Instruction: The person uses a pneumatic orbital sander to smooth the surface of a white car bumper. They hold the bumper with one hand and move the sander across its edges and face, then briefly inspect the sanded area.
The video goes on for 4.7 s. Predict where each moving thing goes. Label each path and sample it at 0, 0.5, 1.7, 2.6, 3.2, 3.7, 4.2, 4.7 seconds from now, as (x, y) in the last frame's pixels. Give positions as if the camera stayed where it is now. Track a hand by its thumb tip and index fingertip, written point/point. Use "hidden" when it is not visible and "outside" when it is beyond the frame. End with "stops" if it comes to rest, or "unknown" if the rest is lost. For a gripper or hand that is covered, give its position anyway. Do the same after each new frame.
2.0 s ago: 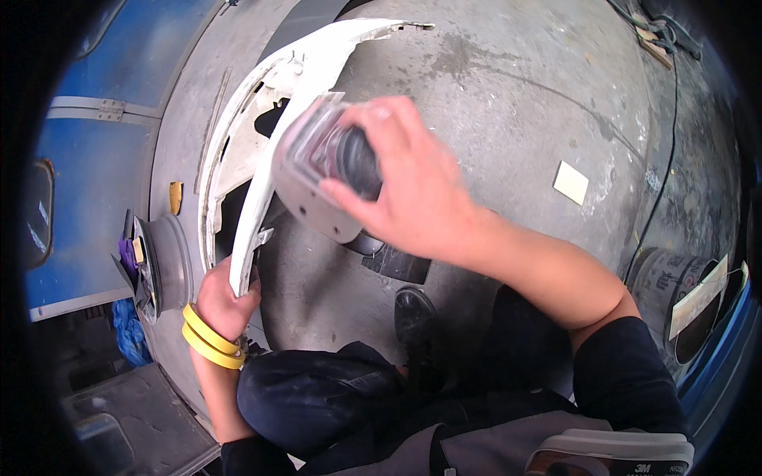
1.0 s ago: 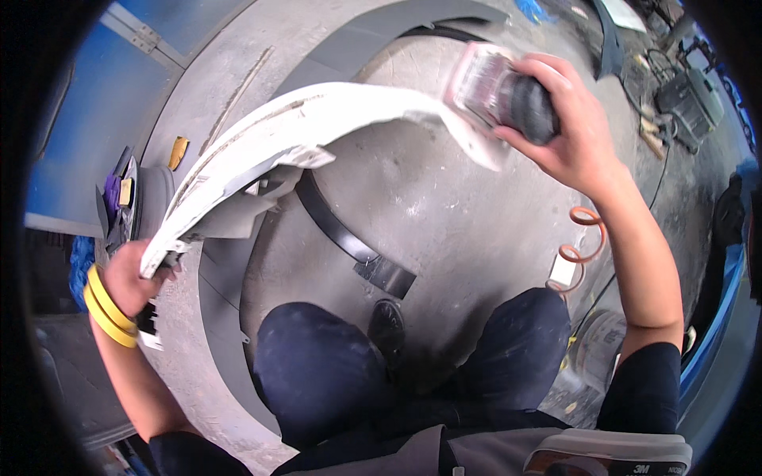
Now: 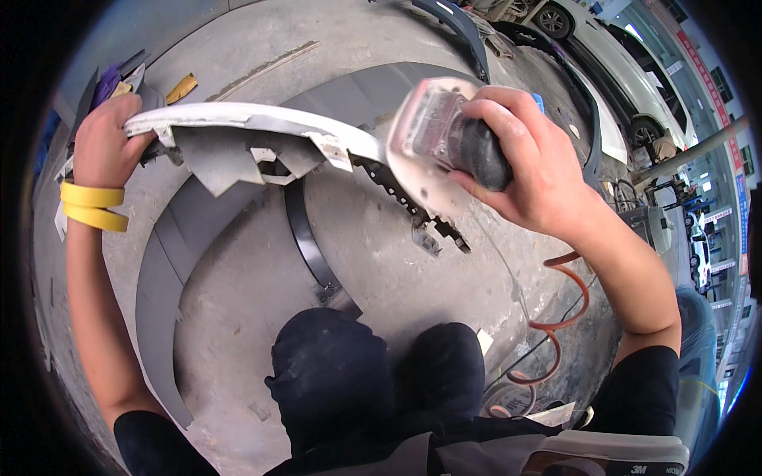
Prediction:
white car bumper: (280, 133) (269, 150) (240, 138) (266, 134) (266, 134) (268, 134) stops
pneumatic orbital sander: (446, 140) (418, 137) (362, 148) (396, 144) (397, 143) (398, 143) (391, 152) (393, 136)
orange coiled air hose: (555, 324) (535, 300) (510, 345) (527, 325) (530, 329) (533, 333) (529, 341) (534, 338)
left hand: (146, 123)/(125, 121) (135, 143)/(117, 139) (158, 136)/(131, 139) stops
right hand: (464, 175)/(466, 104) (439, 174)/(429, 103) (399, 183)/(364, 103) (425, 181)/(417, 113) unknown

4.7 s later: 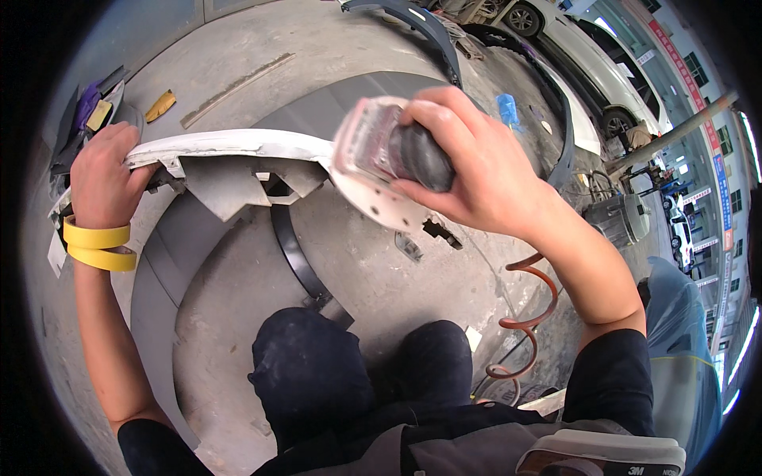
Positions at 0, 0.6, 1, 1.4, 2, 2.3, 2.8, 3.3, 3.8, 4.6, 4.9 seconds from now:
white car bumper: (264, 151) (261, 157) (259, 167) (259, 169) (257, 150) (255, 148) (258, 146) (265, 147) (265, 159) (265, 152) (263, 161)
pneumatic orbital sander: (387, 155) (403, 150) (405, 133) (387, 116) (365, 132) (342, 126) (356, 128) (393, 140) (415, 160) (402, 150) (407, 152)
orange coiled air hose: (524, 324) (518, 301) (507, 284) (496, 284) (509, 279) (514, 280) (517, 287) (526, 290) (523, 291) (520, 305) (516, 309)
left hand: (149, 153)/(125, 154) (142, 156)/(120, 158) (140, 167)/(118, 165) (141, 169)/(119, 166) (149, 150)/(126, 151) (148, 149)/(126, 148) (151, 148)/(128, 144) (143, 148)/(125, 145) (135, 155)/(120, 149) (140, 148)/(124, 142) (134, 157)/(118, 151)
right hand: (404, 185)/(404, 114) (419, 177)/(423, 117) (411, 165)/(417, 99) (403, 147)/(406, 77) (387, 164)/(368, 90) (384, 158)/(358, 90) (395, 158)/(373, 91) (413, 171)/(409, 110) (421, 183)/(433, 124) (411, 176)/(422, 115) (418, 172)/(429, 122)

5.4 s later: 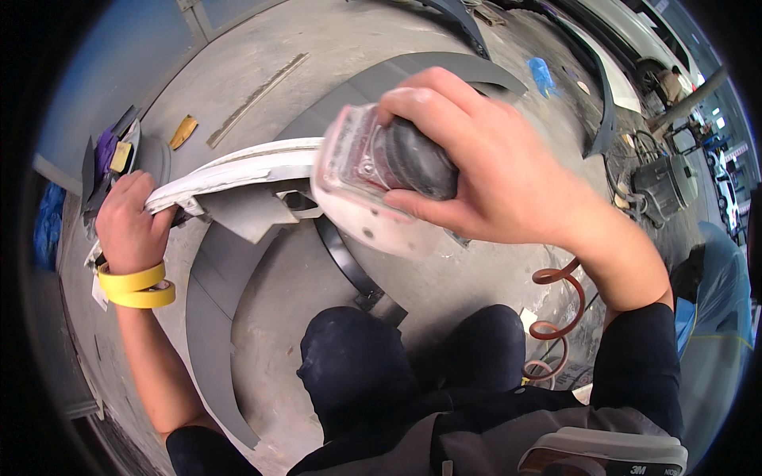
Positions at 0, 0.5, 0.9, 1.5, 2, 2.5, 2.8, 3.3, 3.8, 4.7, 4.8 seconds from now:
white car bumper: (276, 169) (239, 174) (214, 185) (174, 197) (222, 171) (227, 170) (223, 183) (222, 168) (203, 172) (228, 169) (231, 165)
pneumatic orbital sander: (379, 167) (282, 176) (288, 165) (166, 200) (245, 165) (258, 134) (274, 103) (230, 164) (193, 172) (291, 88) (278, 137)
orange coiled air hose: (554, 328) (522, 382) (510, 417) (418, 452) (493, 432) (506, 413) (501, 394) (460, 416) (438, 425) (501, 398) (483, 412)
left hand: (161, 197)/(146, 195) (188, 186)/(161, 191) (162, 210)/(129, 215) (147, 209)/(124, 222) (144, 202)/(126, 204) (143, 202)/(126, 211) (138, 211)/(123, 221) (138, 206)/(123, 212) (142, 198)/(127, 208) (141, 199)/(125, 212) (136, 202)/(123, 209)
right hand: (413, 190)/(400, 117) (333, 180)/(257, 123) (335, 171)/(249, 115) (185, 186)/(128, 162) (286, 166)/(204, 121) (294, 142)/(213, 100) (313, 118)/(249, 56) (292, 165)/(198, 131) (237, 162)/(157, 134) (330, 108)/(264, 42) (344, 150)/(252, 91)

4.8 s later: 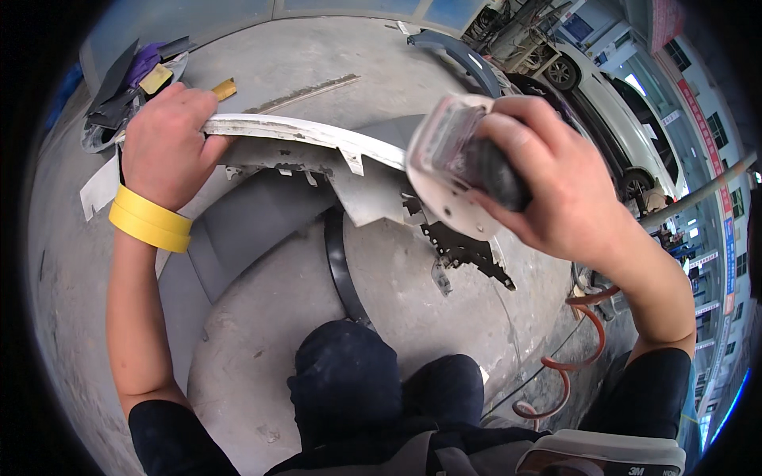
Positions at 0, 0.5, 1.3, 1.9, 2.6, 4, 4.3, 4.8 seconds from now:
pneumatic orbital sander: (460, 161) (434, 161) (414, 150) (442, 162) (412, 148) (441, 166) (450, 161) (471, 173)
left hand: (212, 124)/(195, 122) (219, 123)/(203, 119) (226, 121)/(203, 118) (232, 121)/(206, 118) (234, 119)/(211, 114) (226, 119)/(208, 112) (219, 121)/(206, 111) (224, 117)/(210, 108)
right hand: (489, 193)/(484, 125) (458, 183)/(445, 113) (442, 168)/(425, 98) (463, 180)/(452, 109) (436, 154)/(422, 97) (471, 199)/(455, 135) (467, 186)/(457, 115) (486, 196)/(490, 131)

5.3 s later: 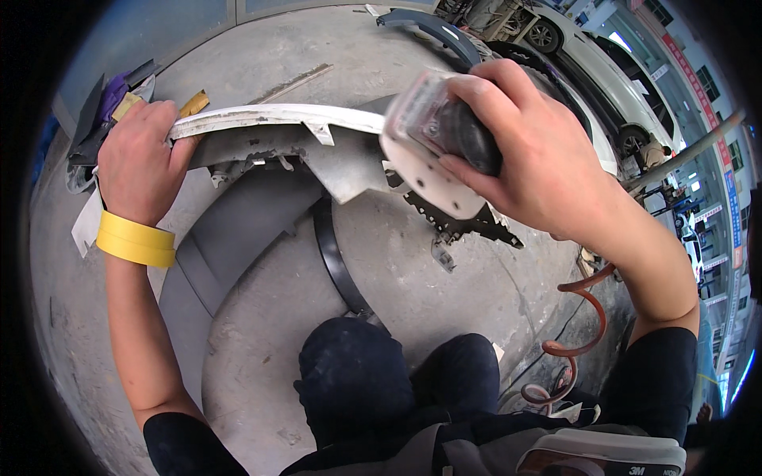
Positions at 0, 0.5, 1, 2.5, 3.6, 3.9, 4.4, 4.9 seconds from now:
pneumatic orbital sander: (437, 137) (431, 132) (404, 124) (383, 125) (409, 133) (405, 137) (440, 155) (415, 141)
orange coiled air hose: (573, 349) (569, 348) (566, 353) (549, 332) (552, 325) (554, 326) (565, 330) (562, 328)
right hand: (457, 155)/(449, 83) (451, 151)/(445, 78) (427, 137)/(422, 64) (404, 131)/(410, 55) (429, 149)/(437, 79) (424, 152)/(429, 83) (455, 176)/(465, 107) (437, 155)/(440, 85)

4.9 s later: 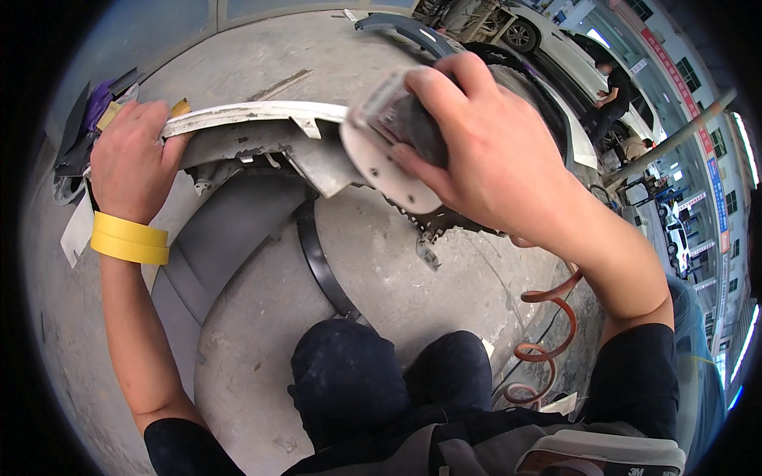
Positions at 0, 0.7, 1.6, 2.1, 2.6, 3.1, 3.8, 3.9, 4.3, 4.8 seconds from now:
white car bumper: (298, 125) (213, 139) (250, 134) (247, 134) (247, 136) (207, 146) (214, 142) (203, 146) (243, 143) (287, 139)
pneumatic orbital sander: (395, 137) (316, 141) (327, 118) (307, 106) (302, 112) (316, 152) (320, 156) (303, 159) (348, 150) (362, 125)
orange coiled air hose: (549, 309) (569, 324) (571, 325) (561, 334) (561, 337) (560, 330) (557, 333) (551, 331) (579, 343) (568, 350)
left hand: (174, 122)/(156, 123) (151, 151)/(147, 122) (164, 144)/(152, 132) (175, 136)/(151, 140) (169, 143)/(154, 136) (153, 153)/(141, 149) (158, 150)/(145, 147) (156, 150)/(144, 148) (159, 152)/(150, 138) (181, 141)/(159, 143)
right hand: (416, 150)/(418, 82) (326, 104)/(321, 79) (347, 114)/(318, 63) (337, 110)/(290, 54) (324, 87)/(305, 66) (314, 126)/(316, 96) (328, 130)/(326, 98) (302, 129)/(298, 96) (351, 124)/(356, 103) (384, 133)/(357, 80)

